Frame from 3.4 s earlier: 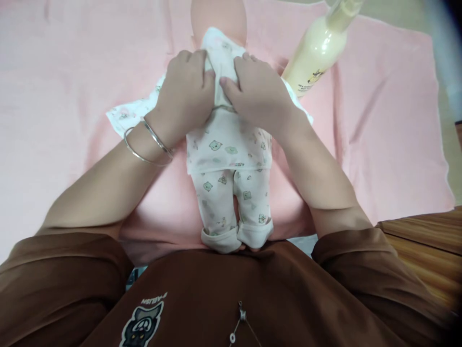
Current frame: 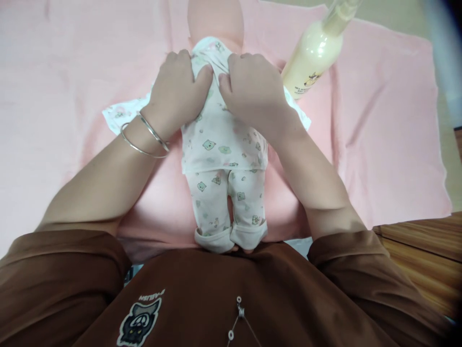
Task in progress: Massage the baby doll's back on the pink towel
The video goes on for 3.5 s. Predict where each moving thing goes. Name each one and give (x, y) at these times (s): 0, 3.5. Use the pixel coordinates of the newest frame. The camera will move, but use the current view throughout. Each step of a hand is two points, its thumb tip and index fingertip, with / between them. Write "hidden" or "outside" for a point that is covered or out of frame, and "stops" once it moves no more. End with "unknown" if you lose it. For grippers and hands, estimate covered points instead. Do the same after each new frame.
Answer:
right hand: (226, 72)/(228, 81) (227, 69)/(240, 85)

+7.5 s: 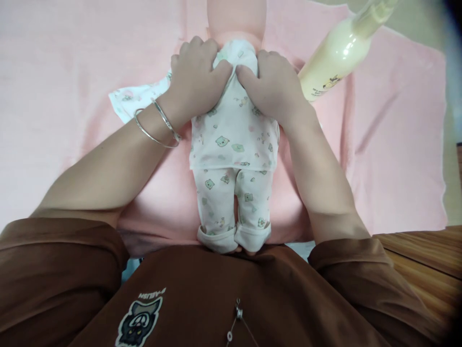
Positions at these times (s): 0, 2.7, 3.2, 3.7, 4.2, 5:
left hand: (223, 65)/(223, 76) (222, 65)/(220, 79) (227, 69)/(231, 76) (229, 66)/(233, 73) (223, 62)/(222, 64) (225, 66)/(222, 56)
right hand: (243, 66)/(245, 81) (239, 68)/(248, 78) (244, 57)/(250, 65) (242, 64)/(248, 68) (237, 70)/(239, 74) (237, 66)/(248, 73)

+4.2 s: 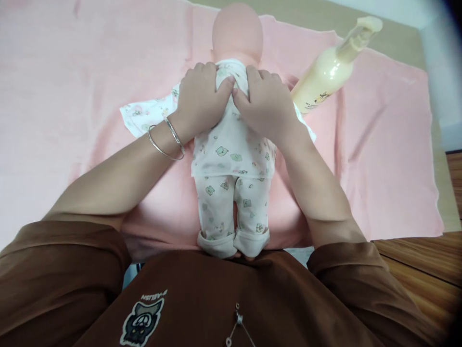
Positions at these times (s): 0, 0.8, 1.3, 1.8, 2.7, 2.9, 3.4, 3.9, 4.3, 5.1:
left hand: (225, 80)/(223, 81) (227, 83)/(224, 74) (228, 87)/(227, 79) (223, 83)/(229, 87) (224, 82)/(226, 90) (225, 82)/(229, 84) (225, 77)/(226, 80) (227, 74)/(230, 83) (228, 80)/(228, 68) (227, 82)/(229, 73)
right hand: (237, 88)/(239, 90) (237, 84)/(247, 89) (240, 82)/(247, 84) (237, 86)/(239, 77) (236, 91)/(238, 87) (238, 86)/(242, 86) (237, 88)/(241, 87) (236, 88)/(238, 71) (241, 76)/(250, 81) (239, 80)/(249, 85)

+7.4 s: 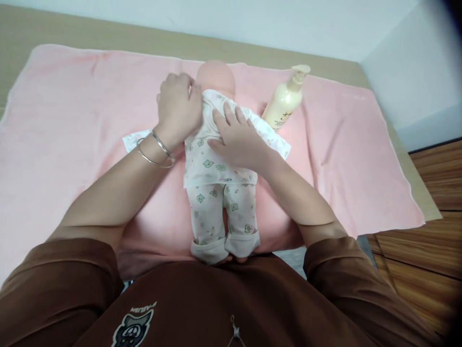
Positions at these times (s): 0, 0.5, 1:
left hand: (196, 85)/(201, 88) outside/(290, 38) (257, 15)/(281, 50)
right hand: (213, 132)/(214, 112) (276, 61)/(276, 23) (283, 60)/(268, 72)

